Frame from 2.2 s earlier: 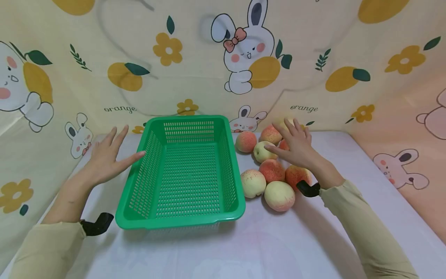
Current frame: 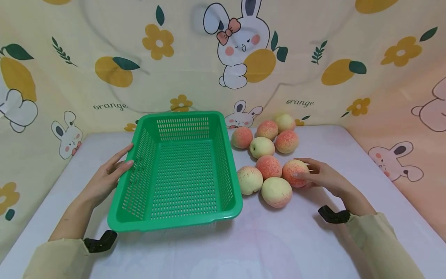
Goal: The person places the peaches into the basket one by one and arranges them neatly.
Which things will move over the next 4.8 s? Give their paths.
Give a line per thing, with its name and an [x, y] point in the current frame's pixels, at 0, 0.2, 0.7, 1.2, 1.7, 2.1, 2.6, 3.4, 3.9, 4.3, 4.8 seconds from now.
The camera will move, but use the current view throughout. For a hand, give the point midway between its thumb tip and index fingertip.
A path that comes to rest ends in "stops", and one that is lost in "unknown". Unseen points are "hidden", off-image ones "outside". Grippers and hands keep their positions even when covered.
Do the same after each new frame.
red and yellow peach: [295, 173] [296, 173] [298, 160] [283, 147] [268, 142] [250, 138] [229, 128] [195, 115] [179, 117] [167, 128] [163, 140]
right hand: [299, 168] [299, 169] [301, 156] [287, 142] [271, 137] [252, 134] [234, 122] [197, 110] [181, 112] [171, 122] [166, 135]

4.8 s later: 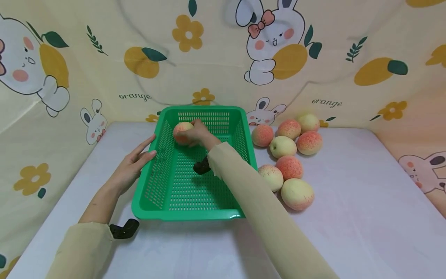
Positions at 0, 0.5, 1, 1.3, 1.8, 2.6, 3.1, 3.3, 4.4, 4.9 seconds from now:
right hand: [188, 129] [189, 128] [191, 122] [197, 121] [209, 126] [252, 127] [274, 133] [279, 136] [295, 156] [294, 160]

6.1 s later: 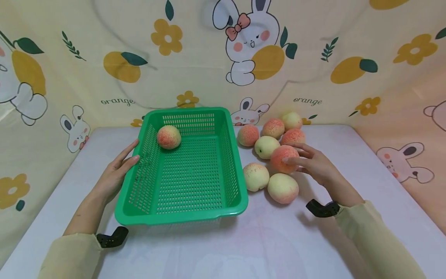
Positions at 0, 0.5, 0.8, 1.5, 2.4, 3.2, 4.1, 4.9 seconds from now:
red speckled peach: [284, 159] [288, 155] [283, 148] [270, 128] [232, 117] [208, 114] [194, 129] [191, 137]
right hand: [289, 153] [293, 147] [289, 141] [274, 120] [237, 107] [212, 105] [198, 120] [195, 129]

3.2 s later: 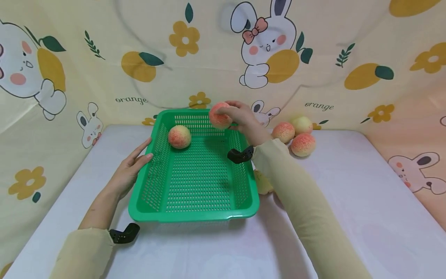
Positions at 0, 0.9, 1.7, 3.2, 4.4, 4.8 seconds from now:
red speckled peach: [221, 115] [205, 130] [202, 138] stops
right hand: [224, 107] [209, 121] [206, 130] [233, 125] [265, 131] [270, 132]

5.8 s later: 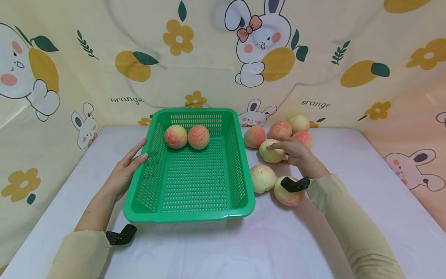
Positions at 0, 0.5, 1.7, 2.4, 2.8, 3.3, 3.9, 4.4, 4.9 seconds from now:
pale yellow peach: [272, 150] [271, 151] [265, 126] [244, 117] [228, 116] [205, 125] [191, 136] [181, 146] [177, 152]
right hand: [274, 142] [273, 143] [266, 118] [245, 114] [230, 108] [206, 118] [190, 129] [180, 137] [179, 144]

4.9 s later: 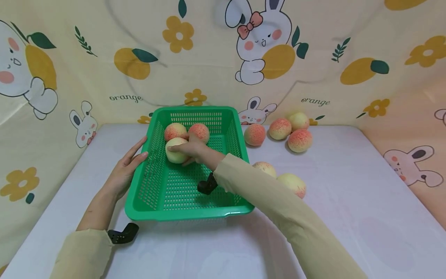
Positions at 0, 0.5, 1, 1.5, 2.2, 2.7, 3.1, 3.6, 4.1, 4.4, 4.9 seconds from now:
right hand: [179, 142] [179, 146] [181, 141] [196, 134] [233, 137] [252, 140] [257, 146] [263, 156] [264, 160] [262, 167] [262, 171]

